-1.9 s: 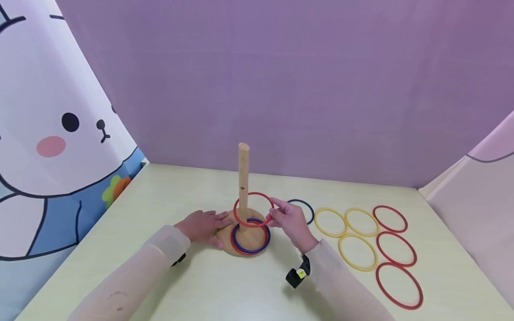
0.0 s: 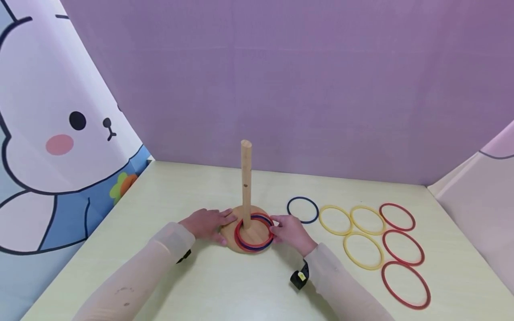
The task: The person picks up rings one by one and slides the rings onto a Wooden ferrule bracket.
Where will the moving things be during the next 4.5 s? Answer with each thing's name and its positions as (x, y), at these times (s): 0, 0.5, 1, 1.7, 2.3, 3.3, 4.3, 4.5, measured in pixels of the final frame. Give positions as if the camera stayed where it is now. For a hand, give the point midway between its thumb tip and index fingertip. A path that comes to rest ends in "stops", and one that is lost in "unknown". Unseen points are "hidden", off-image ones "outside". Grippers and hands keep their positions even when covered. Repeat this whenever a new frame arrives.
red plastic ring: (406, 285) (406, 285) (406, 285) (406, 285) (406, 285) (406, 285) (384, 288) (374, 285)
right hand: (268, 224) (268, 226) (291, 227) (367, 245) (404, 264) (400, 267) (387, 273) (377, 270)

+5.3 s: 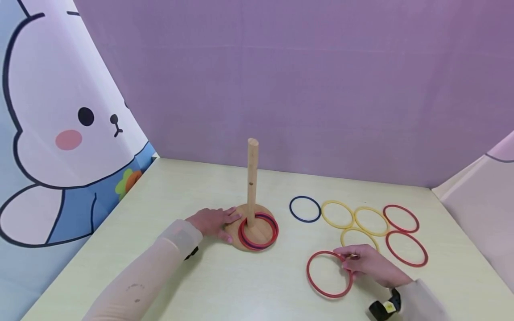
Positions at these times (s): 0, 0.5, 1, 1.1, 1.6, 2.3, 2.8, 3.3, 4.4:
red plastic ring: (329, 274) (305, 264) (291, 247) (291, 241) (288, 204) (287, 160) (275, 140) (260, 141) (251, 165)
right hand: (335, 261) (312, 252) (301, 232) (302, 226) (302, 192) (302, 149) (296, 136) (281, 137) (266, 156)

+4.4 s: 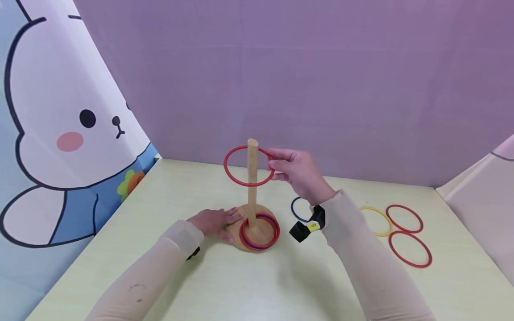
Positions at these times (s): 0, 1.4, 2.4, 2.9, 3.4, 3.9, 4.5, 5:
red plastic ring: (250, 166) (250, 203) (250, 223) (253, 230) (258, 231) stops
right hand: (265, 157) (262, 195) (261, 215) (263, 219) (267, 223) (272, 225) (301, 225) (340, 231)

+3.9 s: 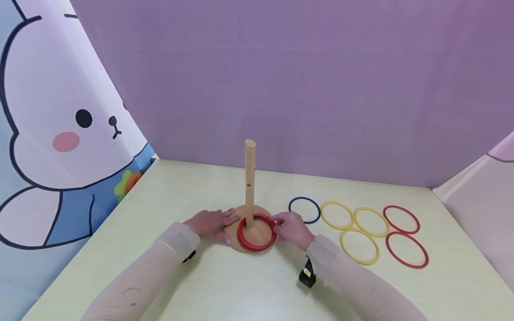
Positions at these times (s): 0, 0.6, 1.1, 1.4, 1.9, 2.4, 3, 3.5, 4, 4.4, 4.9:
yellow plastic ring: (360, 247) (360, 247) (360, 247) (360, 247) (359, 245) (357, 246) (351, 248) (335, 247) (323, 235) (316, 222) (309, 201)
right hand: (270, 226) (299, 226) (337, 232) (356, 234) (363, 242) (366, 242) (360, 245) (345, 244) (332, 232) (327, 216) (322, 194)

